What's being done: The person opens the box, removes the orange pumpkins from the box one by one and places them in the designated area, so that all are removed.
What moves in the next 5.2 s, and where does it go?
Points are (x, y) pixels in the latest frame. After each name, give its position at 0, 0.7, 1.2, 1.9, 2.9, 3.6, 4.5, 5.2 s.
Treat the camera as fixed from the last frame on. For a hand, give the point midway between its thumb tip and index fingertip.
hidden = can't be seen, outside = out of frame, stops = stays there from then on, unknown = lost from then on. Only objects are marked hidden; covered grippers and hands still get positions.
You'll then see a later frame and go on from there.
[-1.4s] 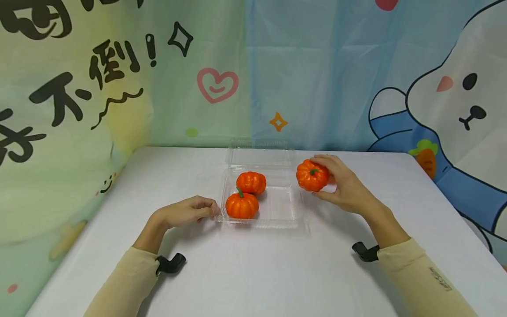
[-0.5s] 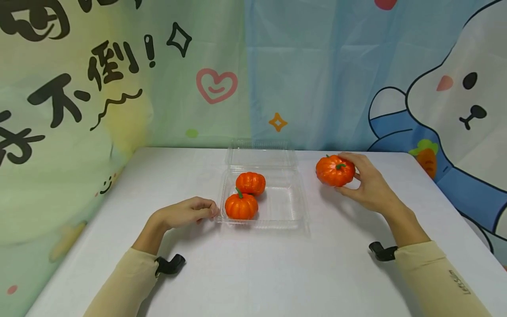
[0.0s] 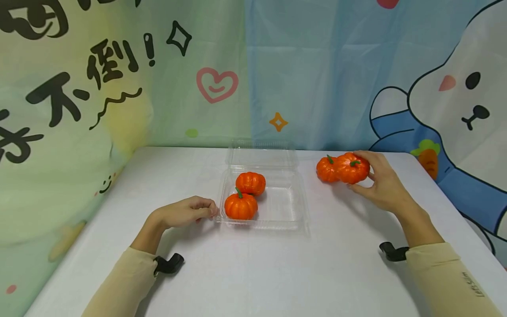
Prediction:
small orange pumpkin: (352, 168) (364, 166) (368, 168) (366, 171) (365, 175) stops
right hand: (354, 171) (367, 167) (372, 169) (371, 173) (368, 172) (368, 168) (354, 164) (325, 163)

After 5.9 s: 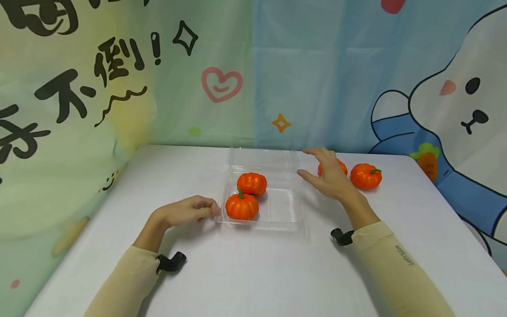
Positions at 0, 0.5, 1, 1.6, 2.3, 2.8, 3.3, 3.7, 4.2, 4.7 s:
small orange pumpkin: (252, 184) (252, 184) (252, 184) (252, 184) (252, 184) (253, 183) (261, 177) (266, 172) (269, 169) (281, 163)
right hand: (306, 162) (293, 165) (280, 165) (267, 171) (259, 180) (260, 181) (264, 174) (269, 169) (273, 171) (285, 166)

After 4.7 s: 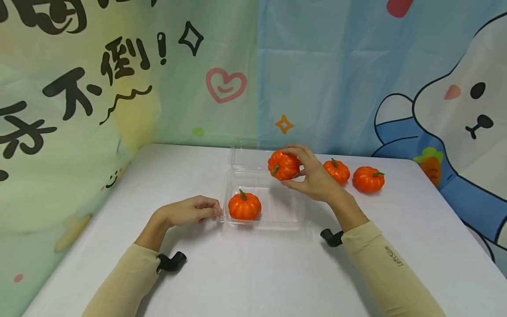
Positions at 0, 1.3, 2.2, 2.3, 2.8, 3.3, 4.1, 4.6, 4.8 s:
small orange pumpkin: (284, 165) (323, 163) (340, 175) (342, 177) (344, 184) (343, 189) (343, 196) stops
right hand: (288, 167) (328, 165) (346, 175) (346, 177) (350, 183) (351, 187) (349, 194) stops

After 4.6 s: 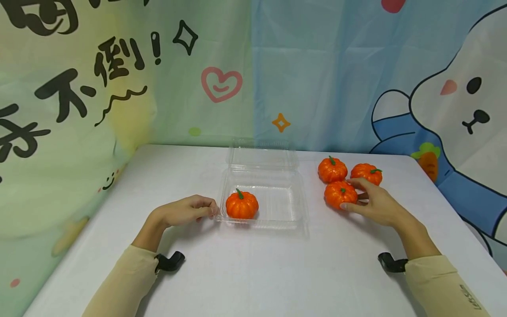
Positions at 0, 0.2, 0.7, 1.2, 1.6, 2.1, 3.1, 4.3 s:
right hand: (347, 192) (347, 193) (348, 185) (339, 179) (330, 179) (319, 176) (292, 177) (270, 185)

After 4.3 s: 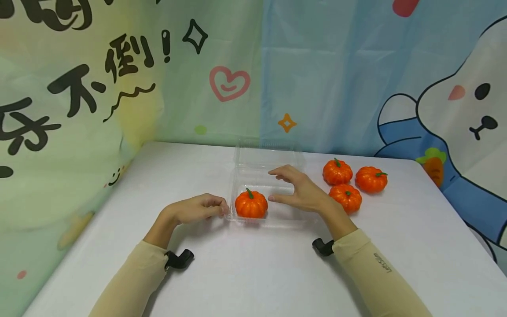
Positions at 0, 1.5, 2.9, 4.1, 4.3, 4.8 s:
small orange pumpkin: (251, 204) (251, 205) (281, 184) (327, 178) (336, 177) (359, 177)
right hand: (276, 185) (259, 202) (286, 187) (330, 179) (341, 178) (364, 177)

